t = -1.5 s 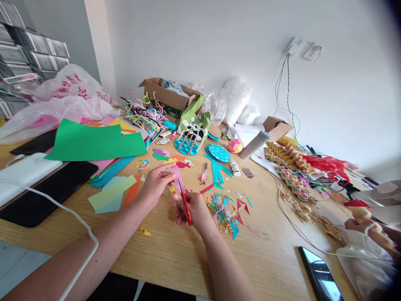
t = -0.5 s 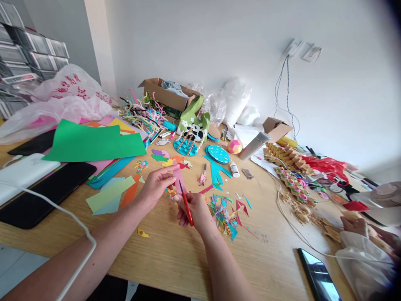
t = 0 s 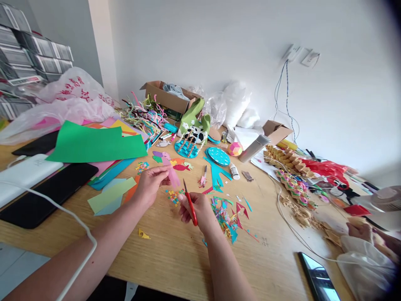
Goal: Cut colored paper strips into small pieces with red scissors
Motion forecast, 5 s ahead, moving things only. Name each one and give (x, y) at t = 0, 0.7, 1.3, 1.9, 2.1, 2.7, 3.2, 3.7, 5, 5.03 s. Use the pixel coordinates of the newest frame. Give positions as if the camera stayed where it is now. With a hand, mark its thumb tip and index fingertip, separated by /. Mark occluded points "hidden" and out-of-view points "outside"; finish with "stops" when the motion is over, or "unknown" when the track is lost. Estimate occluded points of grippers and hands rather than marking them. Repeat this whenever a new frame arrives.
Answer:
red scissors: (190, 205) (201, 197) (199, 196) (205, 195) (195, 200) (183, 207) (184, 206) stops
long pink paper strip: (173, 176) (181, 179) (182, 177) (175, 174) (173, 172) (173, 172) (178, 176) stops
left hand: (172, 172)/(172, 167) (182, 180)/(181, 169) (182, 179)/(178, 161) (177, 174)/(169, 162) (174, 173)/(167, 170) (172, 174)/(169, 171) (175, 180)/(174, 177) (180, 185)/(178, 183) stops
right hand: (176, 196)/(184, 207) (191, 188)/(194, 188) (193, 189)/(194, 191) (196, 183)/(196, 191) (184, 189)/(187, 200) (169, 199)/(174, 214) (170, 196)/(175, 209) (174, 193)/(178, 206) stops

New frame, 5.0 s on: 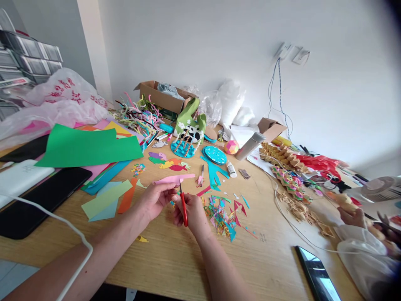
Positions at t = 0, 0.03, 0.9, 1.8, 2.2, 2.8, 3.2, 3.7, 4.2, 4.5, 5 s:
red scissors: (183, 204) (183, 204) (209, 193) (213, 188) (189, 182) (200, 174) (203, 172) (200, 185) (203, 189) stops
long pink paper strip: (174, 178) (174, 178) (175, 179) (164, 172) stops
small pink paper piece: (200, 180) (200, 180) (200, 180) (200, 180) (199, 179) (199, 179) (198, 179) (183, 187) (183, 189) stops
left hand: (177, 185)/(176, 184) (177, 185)/(176, 184) (178, 185)/(178, 184) (163, 177)/(163, 175) (162, 175)/(161, 169) (165, 175)/(163, 174) (166, 175)/(165, 173) (186, 187)/(183, 195) (183, 187)/(181, 196) (182, 186)/(178, 195) (187, 190)/(183, 193)
right hand: (171, 194)/(176, 207) (170, 195)/(176, 207) (199, 182)/(200, 187) (206, 180)/(206, 182) (188, 183)/(187, 184) (204, 177)/(202, 174) (204, 174)/(202, 173) (185, 186)/(189, 186) (188, 190)/(192, 188) stops

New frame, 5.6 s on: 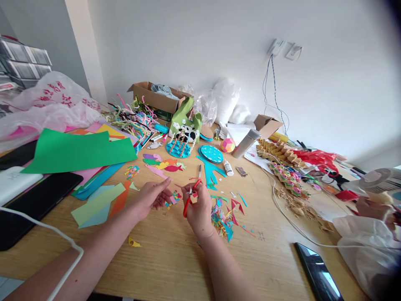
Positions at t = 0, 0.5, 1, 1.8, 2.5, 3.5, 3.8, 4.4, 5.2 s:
red scissors: (191, 195) (191, 196) (190, 197) (177, 206) stops
left hand: (172, 179)/(172, 195) (173, 186)/(171, 190) (176, 187)/(175, 195) (171, 185)/(171, 185) (172, 185)/(171, 187) (173, 187)/(170, 190) stops
right hand: (187, 193)/(186, 192) (178, 192)/(182, 190) (173, 193)/(181, 192) (165, 199)/(166, 208) (164, 201)/(166, 211) (165, 199)/(166, 209) (165, 200)/(166, 210) stops

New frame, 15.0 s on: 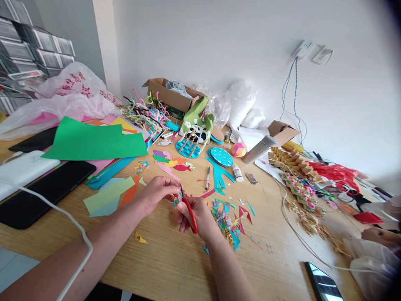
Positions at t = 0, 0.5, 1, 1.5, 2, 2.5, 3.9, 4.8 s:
red scissors: (189, 209) (189, 210) (189, 210) (190, 209) (191, 208) (192, 205) (199, 202) (196, 202)
small pink paper piece: (179, 195) (179, 195) (179, 195) (179, 193) (179, 189) (177, 183) (184, 193) (184, 193)
left hand: (182, 189)/(181, 191) (181, 191)/(180, 193) (180, 190)/(179, 191) (181, 188)/(179, 188) (180, 188)/(180, 188) (175, 181)/(177, 180) (184, 193)/(185, 195) (183, 195)/(184, 197)
right hand: (175, 204)/(174, 214) (175, 207)/(173, 216) (174, 208)/(175, 217) (175, 207)/(178, 217) (179, 202)/(180, 216) (186, 196)/(181, 212) (184, 195)/(189, 196) (183, 198)/(189, 197)

